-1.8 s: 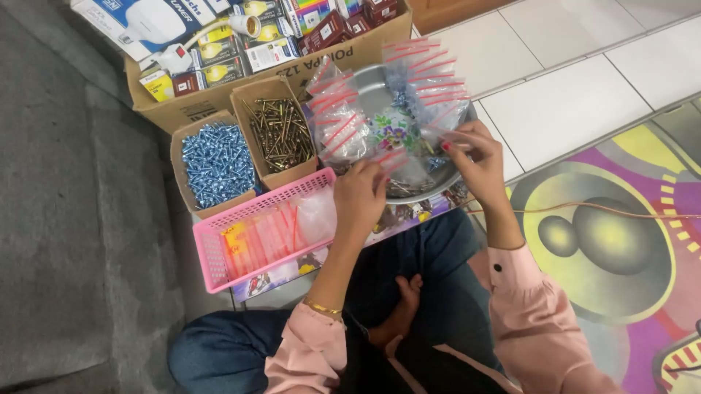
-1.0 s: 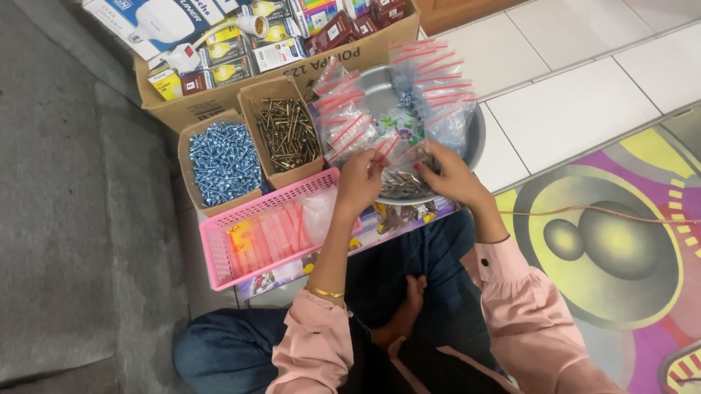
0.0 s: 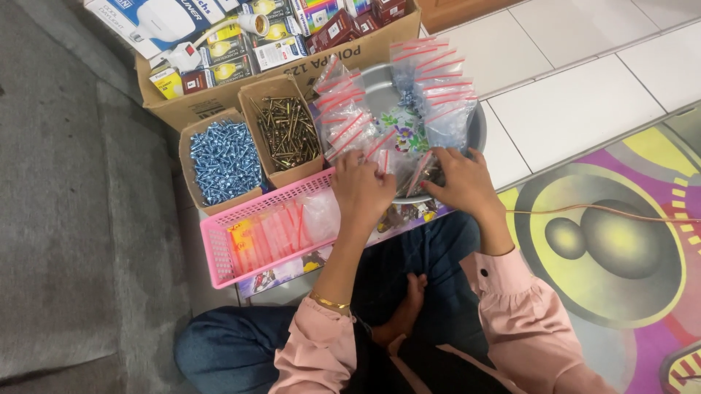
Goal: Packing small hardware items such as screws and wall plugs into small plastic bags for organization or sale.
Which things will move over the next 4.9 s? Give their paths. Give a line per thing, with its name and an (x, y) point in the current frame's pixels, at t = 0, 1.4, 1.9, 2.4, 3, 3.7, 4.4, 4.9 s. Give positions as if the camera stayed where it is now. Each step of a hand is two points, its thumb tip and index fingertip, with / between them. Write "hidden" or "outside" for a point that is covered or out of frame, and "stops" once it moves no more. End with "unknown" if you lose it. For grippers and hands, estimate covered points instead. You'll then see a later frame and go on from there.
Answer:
filled zip bag of brass screws: (388, 159) (389, 159) (378, 172) stops
filled zip bag of brass screws: (425, 174) (411, 173) (422, 173) (404, 173) stops
clear zip bag with red seal: hidden hidden hidden hidden (267, 221) (274, 192) (252, 212) (247, 226)
left hand: (387, 178)/(380, 177) (389, 167)/(382, 149) (299, 180)/(298, 163) (220, 220)/(226, 212) (253, 237)/(248, 215) (255, 228)/(238, 210) (264, 227)/(245, 224) (247, 231)/(237, 225)
right hand: (424, 185)/(434, 151) (409, 174)/(425, 172) (423, 182)/(435, 154) (320, 226)/(306, 208) (282, 220)/(266, 208) (299, 186)/(291, 162) (260, 233)/(253, 226) (270, 225)/(254, 232)

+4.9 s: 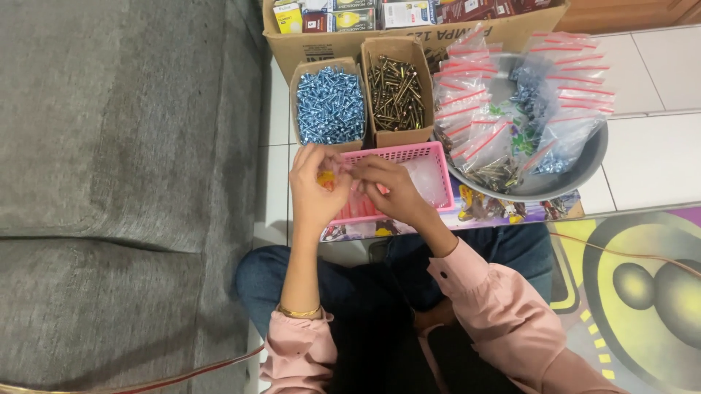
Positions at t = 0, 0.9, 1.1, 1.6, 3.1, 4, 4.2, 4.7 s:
clear zip bag with red seal: (346, 171) (379, 188) (378, 187) (366, 173) (360, 169) (361, 166) (356, 166) (355, 167)
brass screw: hidden hidden hidden hidden hidden (388, 91) (361, 157) (352, 172)
left hand: (346, 175)/(342, 166) (388, 207)/(399, 173) (398, 208)/(408, 173) (388, 188)/(380, 153) (387, 179)/(376, 150) (383, 172)/(375, 148) (381, 166)/(366, 142) (378, 173)/(370, 149)
right hand: (365, 176)/(349, 179) (396, 201)/(392, 194) (395, 214)/(390, 201) (380, 180)/(378, 174) (403, 100)/(397, 94) (390, 84)/(385, 79) (367, 148)/(361, 144) (384, 107)/(377, 98)

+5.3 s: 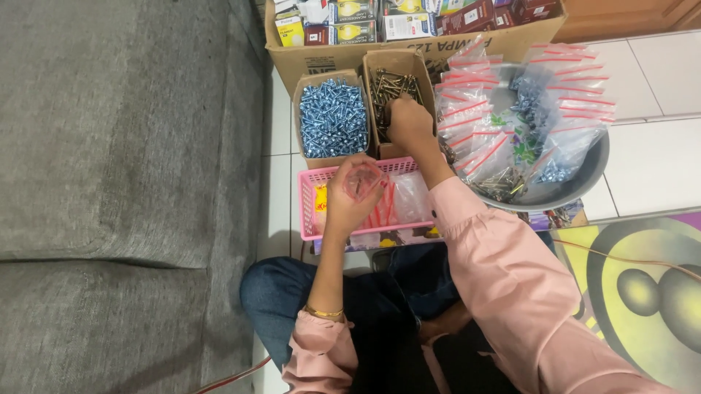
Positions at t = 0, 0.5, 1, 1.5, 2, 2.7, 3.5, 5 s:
brass screw: hidden (404, 91) (364, 182) hidden hidden hidden hidden hidden
right hand: (399, 124)/(393, 118) (399, 90)/(399, 75) (373, 175)/(367, 172) (385, 128)/(376, 108) (395, 124)/(386, 116) (374, 180)/(365, 178) (369, 109)/(376, 91) (366, 132)/(359, 119)

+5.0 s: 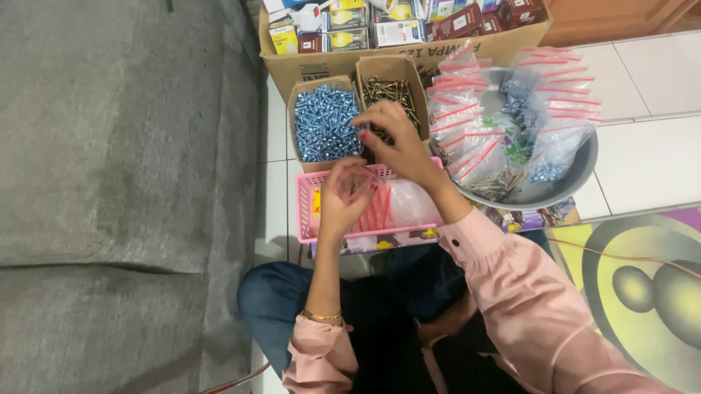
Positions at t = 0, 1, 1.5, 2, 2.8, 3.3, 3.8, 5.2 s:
clear zip bag with red seal: (354, 185) (351, 186) (351, 186) (351, 193) (346, 193) (354, 183) (384, 196) (368, 191)
left hand: (376, 189)/(365, 163) (375, 187)/(365, 166) (373, 189)/(364, 165) (376, 195)/(366, 166) (331, 176)/(341, 154) (374, 183)/(363, 161) (402, 201)/(400, 174) (385, 199)/(377, 175)
right hand: (356, 136)/(350, 125) (380, 130)/(380, 129) (388, 106)/(393, 104) (363, 188)/(359, 186) (379, 135)/(379, 123) (372, 139)/(374, 122) (381, 135)/(376, 129) (368, 168)/(360, 157)

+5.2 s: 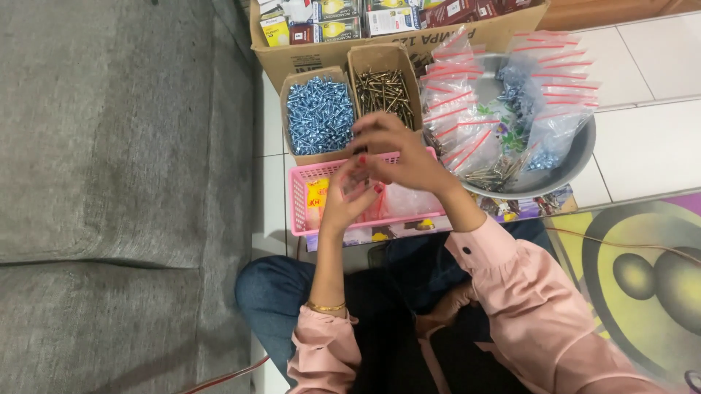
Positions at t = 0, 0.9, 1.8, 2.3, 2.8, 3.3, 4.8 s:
right hand: (358, 161)/(350, 151) (385, 124)/(380, 107) (366, 171)/(363, 164) (356, 148)/(348, 137) (372, 129)/(373, 118) (378, 126)/(372, 120) (367, 180)/(347, 153)

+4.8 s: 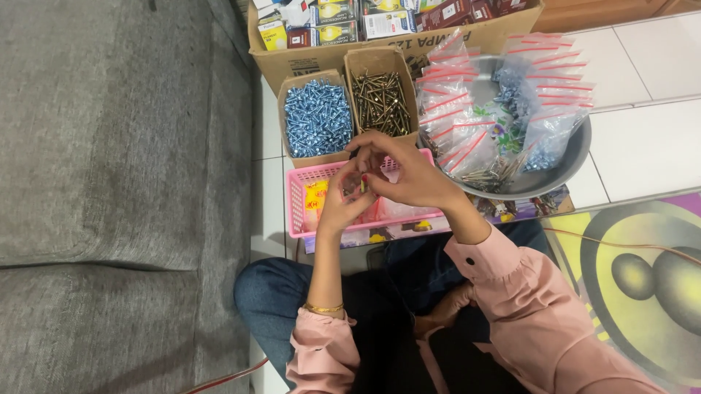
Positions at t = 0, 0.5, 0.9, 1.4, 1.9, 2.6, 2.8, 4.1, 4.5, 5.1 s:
clear zip bag with red seal: (357, 188) (361, 193) (362, 197) (365, 191) (366, 191) (372, 190) (373, 190) (375, 188) (370, 185) (365, 183)
left hand: (376, 196)/(366, 179) (369, 185)/(370, 168) (375, 192)/(364, 148) (383, 199)/(368, 147) (368, 181)/(361, 174) (375, 174)/(366, 171) (376, 175)/(367, 171) (373, 173)/(376, 172) (347, 165)/(360, 171) (337, 161)/(361, 180)
right hand: (368, 178)/(348, 151) (372, 121)/(372, 104) (372, 171)/(356, 181) (389, 135)/(379, 137) (381, 145)/(374, 139) (388, 170)/(389, 163) (387, 169)/(388, 166) (383, 173)/(381, 174) (392, 169)/(382, 144) (381, 178)/(374, 164)

